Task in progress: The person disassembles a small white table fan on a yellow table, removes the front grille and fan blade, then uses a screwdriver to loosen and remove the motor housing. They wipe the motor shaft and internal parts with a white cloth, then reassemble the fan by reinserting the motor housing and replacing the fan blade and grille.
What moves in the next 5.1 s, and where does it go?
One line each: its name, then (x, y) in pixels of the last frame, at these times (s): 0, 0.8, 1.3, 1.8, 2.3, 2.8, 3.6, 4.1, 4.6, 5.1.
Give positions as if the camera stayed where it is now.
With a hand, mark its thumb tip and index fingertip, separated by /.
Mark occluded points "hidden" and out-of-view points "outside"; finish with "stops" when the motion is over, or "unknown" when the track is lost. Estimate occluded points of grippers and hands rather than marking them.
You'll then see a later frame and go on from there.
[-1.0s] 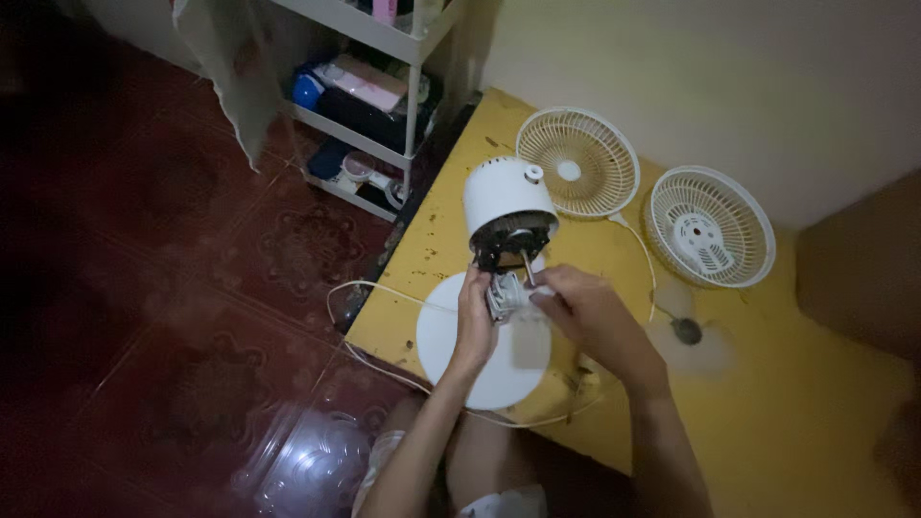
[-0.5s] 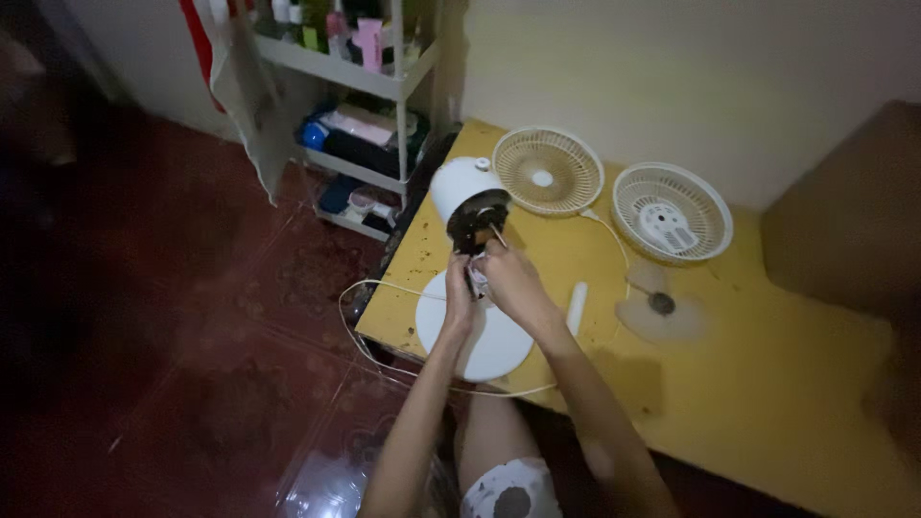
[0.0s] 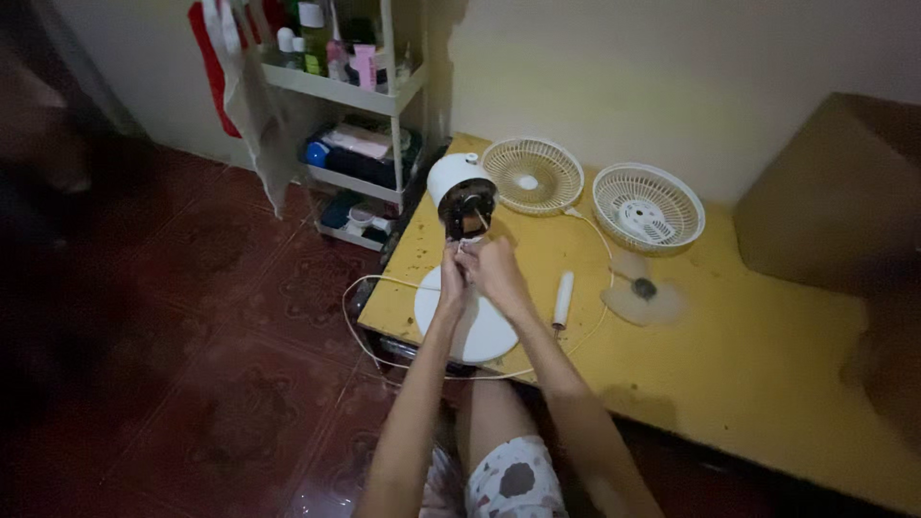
white cloth: (469, 246) (510, 231) (494, 251) (498, 283) (503, 292) (489, 237) (529, 228) (491, 235) (520, 242) (500, 250)
left hand: (454, 237)/(472, 237) (452, 235)/(465, 227) (436, 244)/(441, 235) (486, 281)/(483, 272) (482, 301)/(491, 294) (489, 267)/(454, 242) stops
right hand: (468, 256)/(471, 251) (512, 244)/(504, 235) (511, 243)/(503, 238) (516, 260)/(511, 254) (503, 283)/(497, 270) (478, 237)/(484, 233) (511, 237)/(520, 232) (481, 245)/(485, 233) (508, 254)/(507, 247) (491, 334)/(488, 308)

